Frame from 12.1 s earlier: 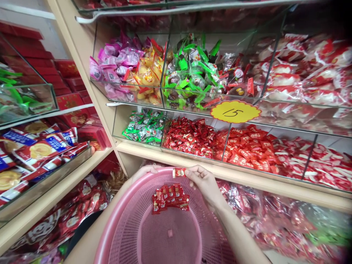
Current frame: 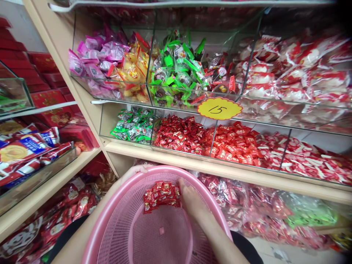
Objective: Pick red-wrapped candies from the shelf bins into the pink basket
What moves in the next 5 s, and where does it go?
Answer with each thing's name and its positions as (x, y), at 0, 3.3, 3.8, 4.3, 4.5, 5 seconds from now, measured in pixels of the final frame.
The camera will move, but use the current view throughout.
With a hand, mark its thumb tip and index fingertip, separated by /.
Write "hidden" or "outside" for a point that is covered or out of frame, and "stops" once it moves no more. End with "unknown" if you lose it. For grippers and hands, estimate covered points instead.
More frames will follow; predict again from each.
red-wrapped candy: hidden (181, 177) (179, 175) (182, 173) (179, 181) (185, 201)
right hand: (185, 196)/(176, 183) (186, 174)/(185, 175) (185, 174)/(185, 175) (189, 172)/(188, 174) (185, 182)/(186, 184) (189, 205)/(186, 197)

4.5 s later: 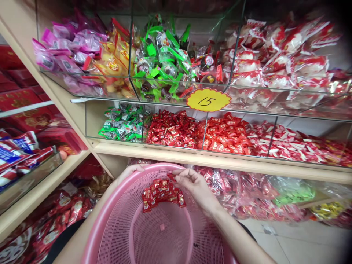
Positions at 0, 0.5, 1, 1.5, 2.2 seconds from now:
red-wrapped candy: (172, 177) (179, 196) (179, 196) (178, 194) (178, 192)
right hand: (178, 177)/(180, 179) (183, 199)/(181, 191) (184, 204)/(182, 189) unknown

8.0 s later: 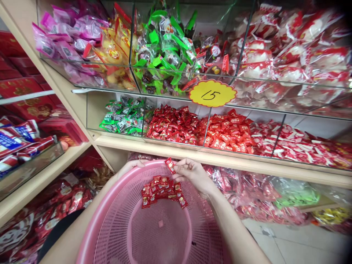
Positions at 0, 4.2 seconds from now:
right hand: (174, 169)/(177, 168) (175, 178)/(173, 168)

